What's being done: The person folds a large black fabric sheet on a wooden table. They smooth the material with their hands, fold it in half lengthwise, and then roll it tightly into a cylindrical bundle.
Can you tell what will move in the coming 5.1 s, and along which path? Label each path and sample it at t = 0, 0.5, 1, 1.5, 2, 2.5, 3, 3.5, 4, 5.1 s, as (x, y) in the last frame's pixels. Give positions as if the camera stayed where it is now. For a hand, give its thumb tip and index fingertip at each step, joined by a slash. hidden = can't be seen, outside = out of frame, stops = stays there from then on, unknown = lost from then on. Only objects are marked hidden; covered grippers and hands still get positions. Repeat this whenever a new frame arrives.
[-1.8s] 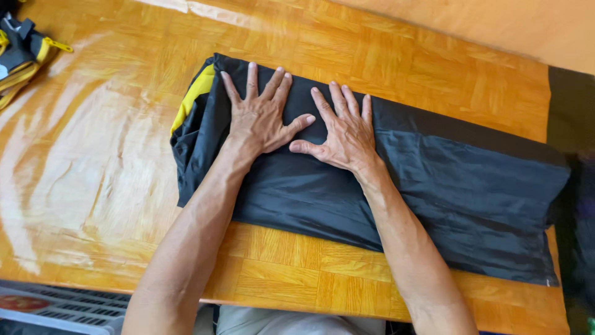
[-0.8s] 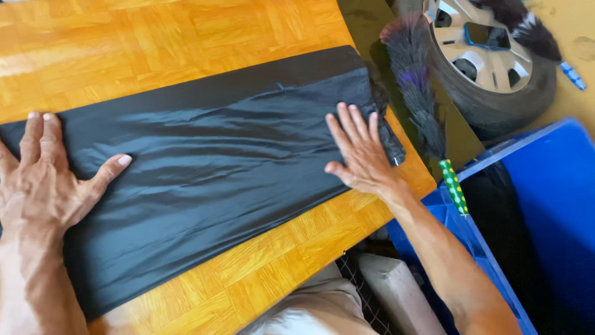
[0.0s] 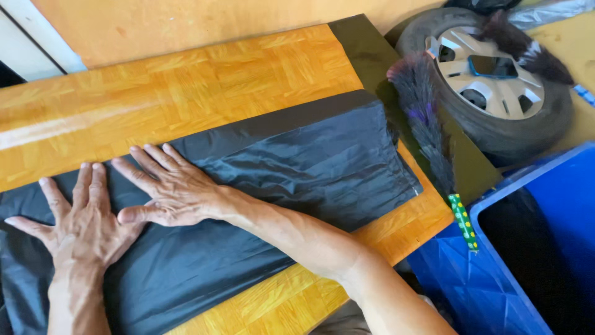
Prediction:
black fabric sheet with yellow trim: (218, 214) (226, 207) (218, 205) (227, 205) (232, 206) (243, 198) (230, 200) (224, 204) (235, 199) (219, 210)
left hand: (141, 206)/(95, 166) (160, 196)/(94, 162) (159, 194)/(96, 161) (115, 190)/(49, 173) (100, 199)/(55, 177) outside outside/(3, 181) outside (7, 177)/outside (110, 201)/(20, 205)
right hand: (125, 220)/(116, 161) (289, 117)/(302, 89) (294, 112)/(315, 85) (279, 111)/(307, 82) (94, 200)/(91, 171) (77, 252)/(71, 182) (78, 253)/(63, 185) (81, 254)/(66, 189) (78, 253)/(66, 187) (6, 199)/outside

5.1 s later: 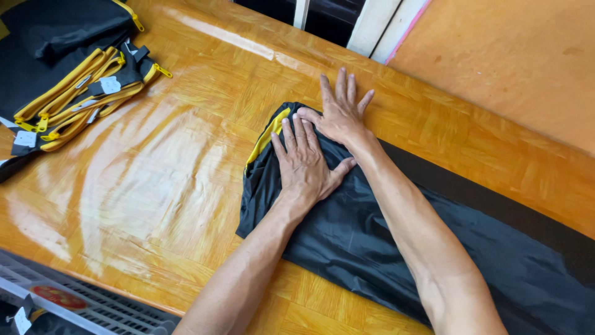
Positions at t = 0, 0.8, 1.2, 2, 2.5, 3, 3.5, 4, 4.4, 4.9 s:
black fabric sheet with yellow trim: (409, 233) (412, 233) (408, 234) (407, 234) (409, 236) (397, 233) (376, 223) (371, 224) (362, 220) (361, 219)
left hand: (356, 163)/(308, 122) (352, 159)/(306, 119) (357, 161)/(318, 116) (358, 165)/(325, 125) (352, 166)/(324, 124) (347, 164)/(312, 124) (341, 163)/(338, 123) (397, 200)/(381, 159) stops
right hand: (300, 112)/(324, 75) (305, 87)/(324, 57) (321, 89)/(330, 70) (390, 169)/(420, 156) (345, 168)/(366, 138) (397, 193)/(429, 166) (373, 184)/(407, 153) (398, 193)/(426, 162) (476, 201)/(512, 192) (472, 213)/(505, 197)

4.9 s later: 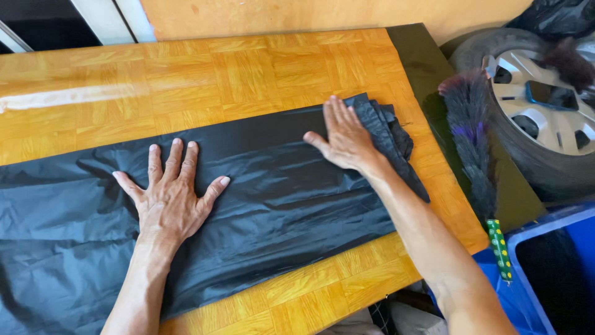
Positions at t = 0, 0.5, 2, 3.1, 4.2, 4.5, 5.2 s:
black fabric sheet with yellow trim: (214, 209) (222, 205) (220, 210) (241, 199) (235, 202) (225, 207) (224, 206)
left hand: (226, 176)/(195, 144) (230, 180)/(195, 144) (228, 180)/(195, 145) (100, 167)/(21, 169) (85, 167)/(49, 152) (85, 170)/(50, 155) (116, 166)/(45, 152)
right hand: (304, 137)/(326, 105) (225, 185)/(239, 131) (312, 128)/(339, 97) (308, 129)/(329, 94) (127, 196)/(141, 140) (213, 170)/(226, 121) (318, 120)/(339, 94)

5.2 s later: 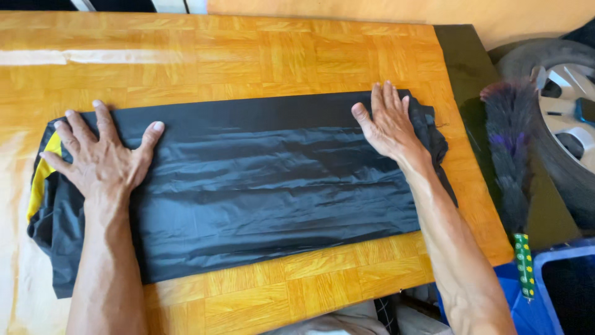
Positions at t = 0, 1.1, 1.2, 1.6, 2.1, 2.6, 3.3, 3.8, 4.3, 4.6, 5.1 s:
black fabric sheet with yellow trim: (251, 179) (248, 179) (252, 178) (253, 182) (253, 177) (260, 175) (264, 180) (264, 179) (269, 180) stops
left hand: (159, 124)/(97, 103) (162, 125)/(97, 105) (164, 125)/(97, 105) (160, 125)/(120, 113) (161, 127)/(97, 104) (154, 126)/(80, 98) (178, 173)/(121, 148) (193, 147)/(144, 120) (138, 129)/(69, 113) (95, 138)/(37, 108) (70, 236)/outside
right hand: (355, 106)/(377, 84) (366, 164)/(395, 129) (321, 194)/(343, 133) (320, 227)/(327, 171) (293, 143)/(309, 96) (207, 135)/(215, 101) (208, 135)/(217, 102) (208, 135)/(218, 102) (198, 150)/(216, 103) stops

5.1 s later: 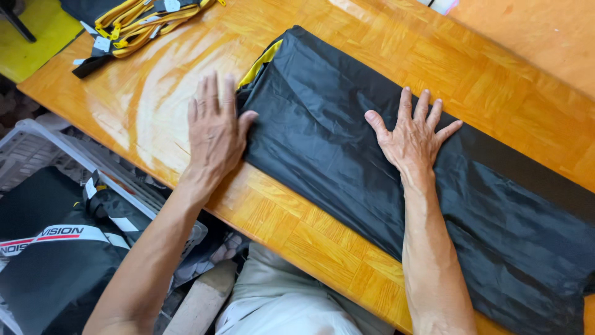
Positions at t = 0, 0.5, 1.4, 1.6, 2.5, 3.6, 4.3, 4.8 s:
black fabric sheet with yellow trim: (404, 175) (400, 172) (399, 172) (399, 170) (403, 174) (388, 166) (402, 174) (397, 173)
left hand: (256, 113)/(229, 76) (236, 131)/(229, 132) (357, 202)/(354, 159) (320, 173)/(300, 131) (366, 186)/(380, 116) (360, 192)/(378, 122) (378, 160)/(374, 114) (395, 166)/(396, 126)
right hand: (371, 111)/(407, 91) (368, 109)/(405, 90) (369, 110)/(405, 90) (372, 111)/(407, 88) (377, 113)/(409, 87) (506, 276)/(558, 255) (408, 149)/(435, 122) (406, 149)/(434, 122)

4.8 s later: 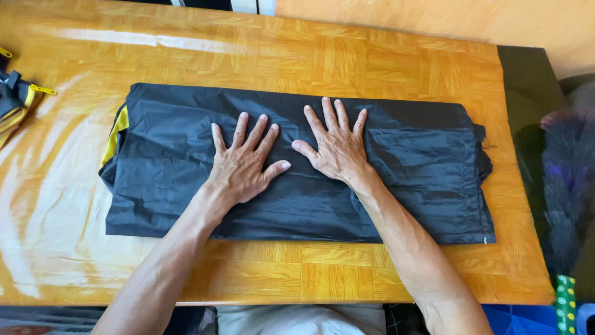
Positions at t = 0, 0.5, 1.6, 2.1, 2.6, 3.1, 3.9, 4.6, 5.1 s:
black fabric sheet with yellow trim: (299, 167) (300, 166) (293, 191) (292, 197) (286, 198) (285, 202) (274, 200) (272, 199) (278, 202)
left hand: (290, 164)/(277, 128) (308, 185)/(303, 165) (307, 218)/(299, 201) (291, 234)/(283, 204) (296, 235)/(289, 203) (279, 242)/(259, 189) (253, 237)/(235, 186) stops
right hand: (295, 144)/(307, 109) (297, 145)/(308, 110) (298, 207)/(298, 204) (300, 218)/(296, 208) (264, 170)/(282, 169) (270, 191)/(272, 155) (293, 213)/(268, 197) (290, 212)/(270, 199) (293, 219)/(263, 209)

